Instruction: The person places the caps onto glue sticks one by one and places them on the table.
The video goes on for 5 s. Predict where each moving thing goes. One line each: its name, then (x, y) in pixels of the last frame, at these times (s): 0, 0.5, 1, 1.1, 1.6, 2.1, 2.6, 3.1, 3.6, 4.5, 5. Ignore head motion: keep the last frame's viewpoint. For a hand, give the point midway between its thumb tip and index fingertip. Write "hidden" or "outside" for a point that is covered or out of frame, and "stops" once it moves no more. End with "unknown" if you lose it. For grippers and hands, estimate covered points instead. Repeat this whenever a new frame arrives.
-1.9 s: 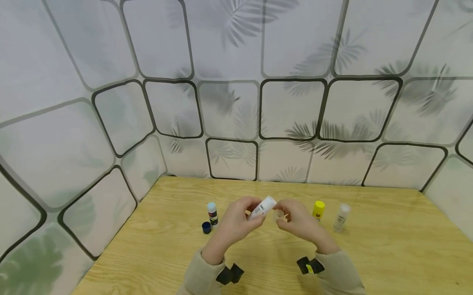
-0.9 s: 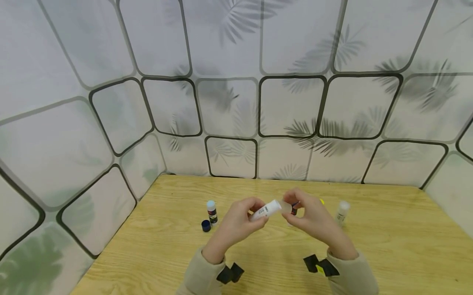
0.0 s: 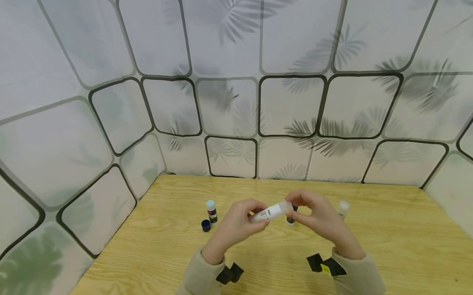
white glue stick: (268, 213) (268, 214) (270, 215) (270, 215) (268, 214) (268, 215) (269, 214) (267, 213) (266, 215) (261, 206) (265, 201)
clear glue stick cap: (287, 206) (286, 209) (285, 210) (284, 211) (283, 209) (282, 211) (282, 209) (279, 207) (273, 208) (263, 199) (265, 193)
left hand: (269, 216) (271, 217) (272, 218) (272, 218) (271, 217) (271, 218) (270, 216) (270, 215) (270, 217) (264, 208) (266, 201)
right hand: (285, 208) (284, 209) (283, 211) (282, 212) (283, 210) (284, 212) (283, 210) (280, 207) (279, 212) (302, 221) (303, 220)

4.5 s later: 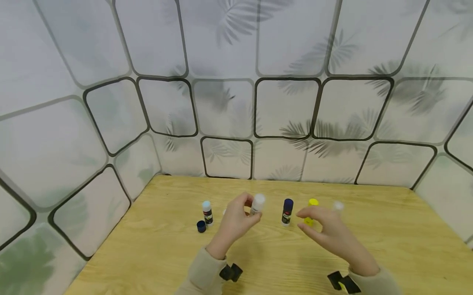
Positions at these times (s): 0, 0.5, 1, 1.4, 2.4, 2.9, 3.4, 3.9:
left hand: (260, 209) (262, 202) (265, 205) (264, 209) (262, 213) (259, 202) (253, 209) (233, 214)

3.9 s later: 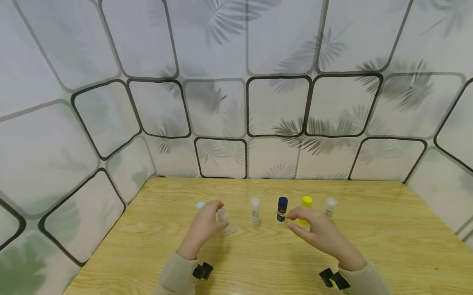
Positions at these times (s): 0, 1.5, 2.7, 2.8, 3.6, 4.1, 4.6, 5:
white glue stick: (223, 221) (227, 223) (226, 205) (225, 205) (221, 201) stops
left hand: (227, 214) (227, 223) (228, 207) (227, 207) (223, 205) stops
right hand: (285, 223) (285, 224) (284, 224) (283, 224) (252, 211) (238, 207) (230, 217) (230, 222)

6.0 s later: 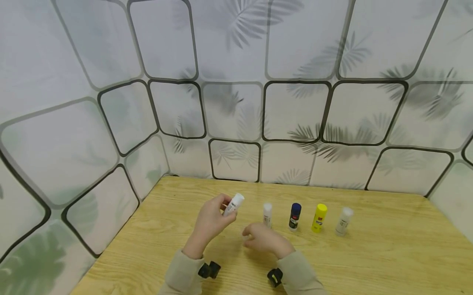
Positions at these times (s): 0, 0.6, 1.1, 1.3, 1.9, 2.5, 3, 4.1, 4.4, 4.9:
white glue stick: (234, 205) (234, 206) (234, 206) (234, 206) (239, 210) (240, 211) (242, 213) (245, 215) stops
clear glue stick cap: (247, 235) (246, 234) (247, 239) (248, 240) (249, 228) (255, 208) stops
left hand: (235, 207) (235, 207) (236, 208) (236, 208) (241, 211) (243, 213) (245, 215) (248, 217) stops
right hand: (242, 240) (242, 232) (243, 241) (245, 244) (247, 228) (253, 206) (256, 207) stops

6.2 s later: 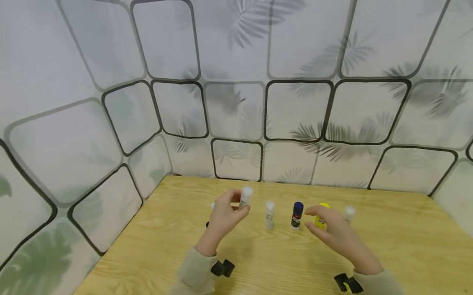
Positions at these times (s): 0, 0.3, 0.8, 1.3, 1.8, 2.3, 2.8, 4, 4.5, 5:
white glue stick: (245, 200) (252, 196) (251, 203) (250, 212) stops
clear glue stick cap: (248, 192) (254, 187) (252, 195) (250, 202) (250, 204) stops
dark blue glue stick with pale blue tip: (213, 207) (213, 207) (213, 207) (213, 207) (213, 207) (213, 207) (213, 207) (213, 207) (213, 207) (219, 215)
left hand: (247, 201) (254, 197) (252, 203) (250, 210) (250, 212) (249, 212) (248, 208) (223, 194) (221, 204) (221, 212)
right hand: (304, 218) (301, 220) (298, 223) (297, 223) (296, 224) (296, 225) (296, 226) (294, 228) stops

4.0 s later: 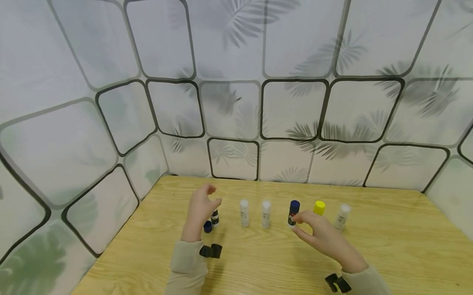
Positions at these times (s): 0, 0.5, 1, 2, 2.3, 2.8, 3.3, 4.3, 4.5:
dark blue glue stick with pale blue tip: (215, 216) (215, 216) (214, 214) (213, 214) (213, 213) (214, 202) (215, 198) (192, 203) (190, 202)
left hand: (220, 193) (218, 204) (217, 212) (217, 216) (216, 215) (219, 206) (221, 203) (204, 208) (202, 208)

